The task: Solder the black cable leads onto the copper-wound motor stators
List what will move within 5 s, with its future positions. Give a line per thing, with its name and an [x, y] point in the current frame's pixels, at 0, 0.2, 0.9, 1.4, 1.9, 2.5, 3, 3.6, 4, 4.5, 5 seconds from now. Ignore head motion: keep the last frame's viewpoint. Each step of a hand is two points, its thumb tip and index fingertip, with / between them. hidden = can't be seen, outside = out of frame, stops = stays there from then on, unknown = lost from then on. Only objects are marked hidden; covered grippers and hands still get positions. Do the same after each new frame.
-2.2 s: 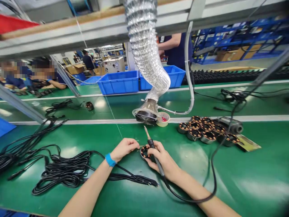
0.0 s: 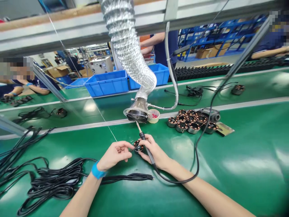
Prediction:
soldering iron: [147, 148] [149, 148] [147, 147] [146, 149] [145, 152] [157, 147] [154, 148] [154, 147] [155, 146] [154, 148] [138, 147]
copper-wound motor stator: [139, 146] [138, 147] [133, 146] [133, 145] [135, 145] [137, 147] [137, 147] [137, 147] [137, 147] [137, 147] [134, 149]
black cable: [88, 160] [85, 161] [82, 162] [82, 160] [87, 158] [88, 157] [88, 157] [88, 157] [88, 157] [88, 157] [83, 161]
thin solder wire: [93, 99] [91, 96] [87, 96] [90, 94] [94, 94] [90, 96] [91, 98] [90, 99] [90, 96] [89, 98] [87, 98]
left hand: [133, 154]/[134, 150] [133, 149]/[134, 147] [132, 145]/[132, 146] [137, 160]/[134, 161] [134, 151]/[133, 155] [129, 142]/[127, 145] [130, 141]/[128, 145] stops
right hand: [142, 153]/[138, 145] [140, 152]/[138, 144] [136, 147]/[140, 140] [136, 150]/[135, 146] [137, 150]/[134, 148] [147, 142]/[142, 139] [144, 143]/[138, 143] [144, 142]/[139, 142] [146, 141]/[141, 141] [144, 142]/[138, 140] [135, 142]/[129, 135]

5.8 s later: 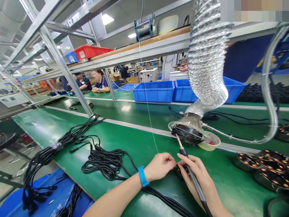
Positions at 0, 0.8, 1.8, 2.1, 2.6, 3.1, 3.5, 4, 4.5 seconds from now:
soldering iron: [190, 172] [190, 175] [231, 196] [227, 194] [228, 195] [235, 199] [226, 195] [235, 199] [219, 191]
copper-wound motor stator: [180, 171] [179, 171] [191, 174] stops
black cable: [128, 155] [129, 156] [136, 157] stops
thin solder wire: [147, 99] [147, 101] [149, 107] stops
right hand: [183, 166]/[177, 154] [182, 167]/[176, 156] [207, 178]/[197, 176] [205, 178]/[196, 176] [206, 178]/[196, 176] [211, 179]/[200, 177] [204, 179]/[195, 177] [211, 180]/[201, 177] [204, 176]/[196, 169]

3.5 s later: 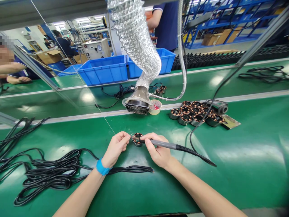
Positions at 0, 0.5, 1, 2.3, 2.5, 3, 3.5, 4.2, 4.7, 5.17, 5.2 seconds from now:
soldering iron: [159, 143] [163, 143] [156, 143] [138, 141] [139, 140] [139, 143] [144, 141] [160, 150] [162, 159] [165, 148] [166, 148]
copper-wound motor stator: [138, 139] [138, 139] [138, 139] [130, 140] [131, 139] [131, 141] [137, 138] stops
thin solder wire: [87, 87] [87, 88] [86, 87] [88, 80] [91, 80] [90, 84] [89, 83] [92, 86] stops
left hand: [131, 135]/[129, 140] [131, 134]/[129, 140] [131, 134]/[129, 139] [132, 139]/[132, 139] [132, 141]/[131, 140] [132, 137]/[132, 141] stops
right hand: [146, 139]/[141, 140] [150, 137]/[144, 138] [146, 137]/[141, 134] [132, 138]/[126, 132] [134, 139]/[127, 131] [136, 142]/[127, 135] [138, 139]/[134, 131] [148, 141]/[144, 139] [147, 149]/[142, 150] [151, 141]/[146, 144] [152, 140]/[146, 143]

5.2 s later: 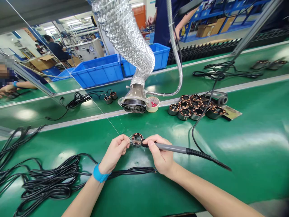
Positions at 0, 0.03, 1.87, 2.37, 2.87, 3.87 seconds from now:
soldering iron: [165, 147] [166, 147] [146, 143] [144, 142] [143, 145] [194, 119]
copper-wound motor stator: [137, 140] [137, 140] [143, 145] [139, 143] [136, 141] [118, 119]
black cable: [85, 154] [85, 154] hidden hidden [86, 156] [112, 145]
thin solder wire: [83, 87] [83, 87] hidden hidden [74, 80] hidden
right hand: [150, 140]/[144, 144] [150, 140]/[145, 143] [141, 153]/[135, 137] [137, 147]/[133, 135] [138, 143]/[130, 136] [193, 119]/[186, 112]

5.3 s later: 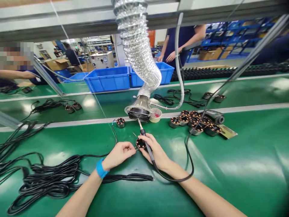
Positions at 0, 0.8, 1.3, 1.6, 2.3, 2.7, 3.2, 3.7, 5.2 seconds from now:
soldering iron: [147, 144] [147, 145] [146, 144] [147, 144] [151, 144] [149, 145] [150, 143] [148, 143] [151, 151]
black cable: hidden hidden hidden hidden hidden [92, 174] [90, 182] [88, 179] [92, 176]
thin solder wire: [90, 87] [92, 89] [95, 89] [93, 87] [94, 88] [101, 95] [101, 96] [105, 99] [98, 94]
left hand: [136, 150]/[134, 154] [130, 138]/[131, 137] [135, 141]/[134, 145] [134, 141]/[133, 144] [138, 152]/[137, 153] [137, 142]/[138, 150] [147, 180]/[143, 178] [144, 176]/[138, 173] [137, 150]/[137, 150]
right hand: [142, 148]/[138, 138] [142, 151]/[139, 140] [142, 152]/[139, 140] [142, 152]/[139, 141] [143, 151]/[143, 139] [143, 150]/[141, 140] [144, 149]/[143, 138] [140, 146]/[141, 137] [141, 151]/[142, 144]

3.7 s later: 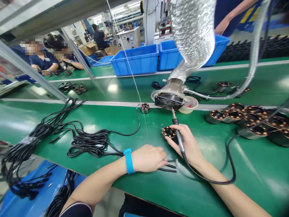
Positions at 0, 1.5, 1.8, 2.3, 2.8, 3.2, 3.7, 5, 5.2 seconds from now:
soldering iron: [179, 135] [184, 145] [178, 150] [180, 143] [190, 143] [199, 150] [202, 147] [173, 138] [172, 138]
copper-wound motor stator: [169, 133] [176, 136] [174, 137] [172, 134] [173, 135] [173, 135] [173, 135] [167, 136] [166, 136]
black cable: [116, 152] [121, 151] [122, 149] [119, 148] stops
thin solder wire: [134, 81] [129, 75] [129, 68] [128, 71] [125, 71] [124, 70] [124, 71] [127, 70] [127, 71]
left hand: [169, 166]/[162, 161] [165, 139]/[163, 139] [171, 152]/[171, 154] [170, 145]/[167, 149] [158, 130]/[156, 133] [159, 130]/[157, 133] [159, 129]/[157, 133] [164, 134]/[162, 137] [164, 133]/[160, 138]
right hand: [168, 136]/[170, 127] [171, 142]/[174, 135] [168, 150]/[167, 141] [172, 142]/[169, 136] [179, 136]/[176, 127] [183, 140]/[175, 139] [187, 137]/[177, 136] [167, 137]/[161, 127] [167, 137]/[161, 128]

